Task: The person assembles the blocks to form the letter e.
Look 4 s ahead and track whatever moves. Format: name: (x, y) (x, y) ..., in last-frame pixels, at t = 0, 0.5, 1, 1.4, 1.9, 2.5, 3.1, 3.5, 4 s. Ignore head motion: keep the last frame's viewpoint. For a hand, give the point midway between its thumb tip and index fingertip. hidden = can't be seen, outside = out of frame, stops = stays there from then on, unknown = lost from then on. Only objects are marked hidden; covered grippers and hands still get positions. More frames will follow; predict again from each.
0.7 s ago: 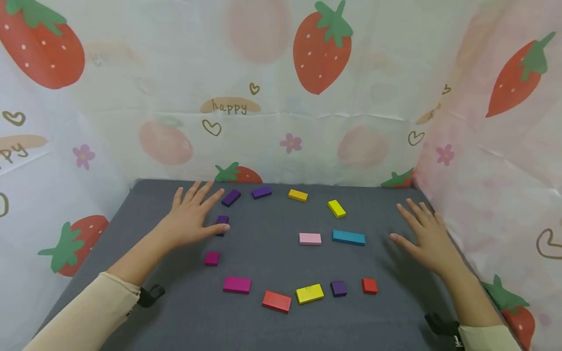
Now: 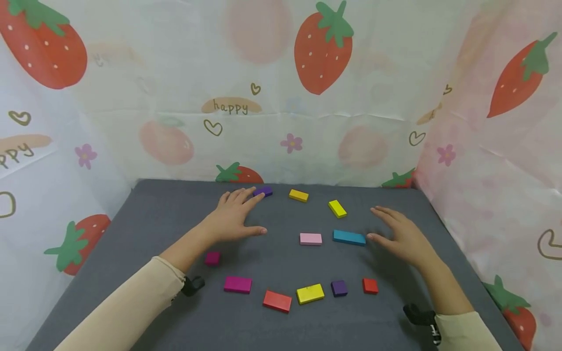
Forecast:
light pink block: (311, 239) (311, 239) (311, 239) (311, 239) (311, 239) (312, 239) (310, 238) (290, 228) (284, 230)
left hand: (262, 209) (280, 218) (296, 224) (303, 227) (307, 232) (308, 234) (306, 233) (287, 225) (280, 226)
right hand: (360, 221) (347, 224) (339, 227) (335, 231) stops

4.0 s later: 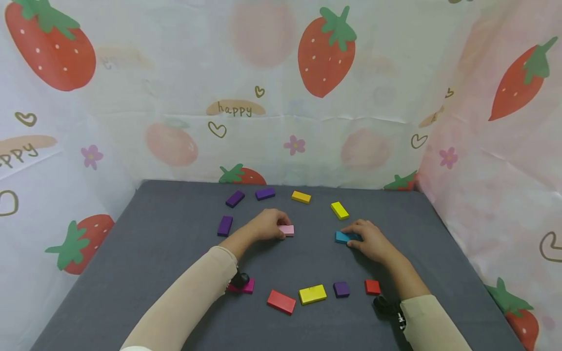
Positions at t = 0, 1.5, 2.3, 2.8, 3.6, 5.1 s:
light pink block: (286, 231) (293, 233) (293, 234) (293, 233) (293, 234) (298, 234)
long blue block: (349, 238) (330, 233) (315, 233) stops
left hand: (283, 228) (290, 229) (290, 229) (290, 230) (290, 230) (301, 230)
right hand: (335, 233) (319, 228) (304, 228) (303, 230) (303, 229) (331, 203)

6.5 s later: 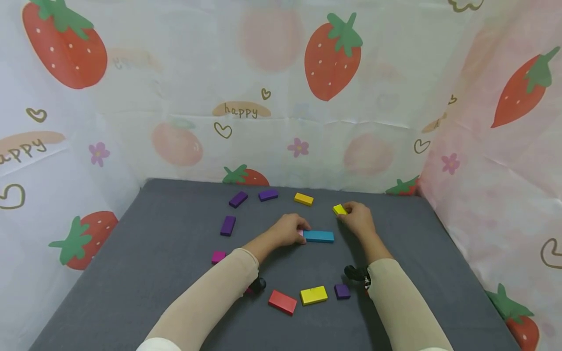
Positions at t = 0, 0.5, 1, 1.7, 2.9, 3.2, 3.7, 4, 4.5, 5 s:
lemon yellow narrow block: (341, 212) (338, 213) (332, 219) (330, 221) stops
right hand: (333, 208) (330, 210) (324, 216) (323, 216) (322, 216) (323, 208) (311, 194) (307, 191) (302, 193) (300, 196)

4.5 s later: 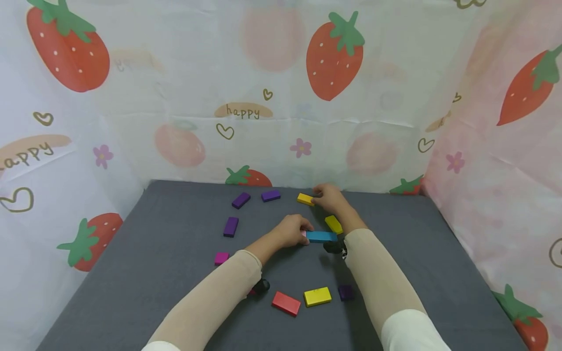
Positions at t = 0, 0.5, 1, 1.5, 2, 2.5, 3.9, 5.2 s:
golden yellow block: (306, 200) (306, 200) (303, 203) (308, 208) (309, 207) (314, 210) stops
right hand: (305, 194) (303, 197) (300, 199) (303, 204) (302, 204) (307, 206) (309, 208) (314, 211)

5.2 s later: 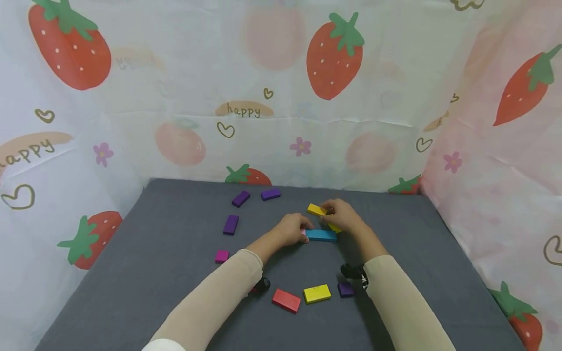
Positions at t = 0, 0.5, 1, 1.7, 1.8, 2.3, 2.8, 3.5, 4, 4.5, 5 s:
left hand: (305, 230) (306, 230) (305, 230) (305, 230) (305, 230) (302, 219) (275, 191) (265, 191) stops
right hand: (313, 210) (320, 216) (322, 221) stops

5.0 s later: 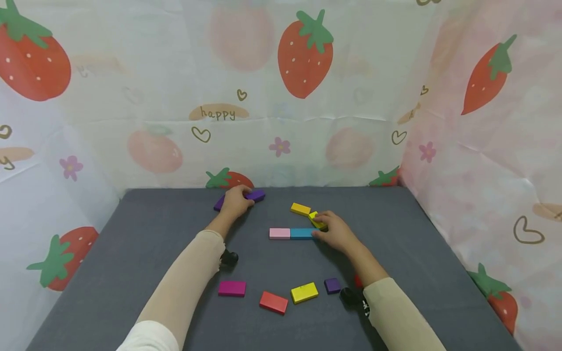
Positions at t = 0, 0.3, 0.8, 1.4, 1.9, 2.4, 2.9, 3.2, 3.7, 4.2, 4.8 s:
purple rectangular block: (256, 196) (261, 197) (269, 201) (277, 208) stops
left hand: (250, 194) (255, 195) (263, 200) (271, 204) stops

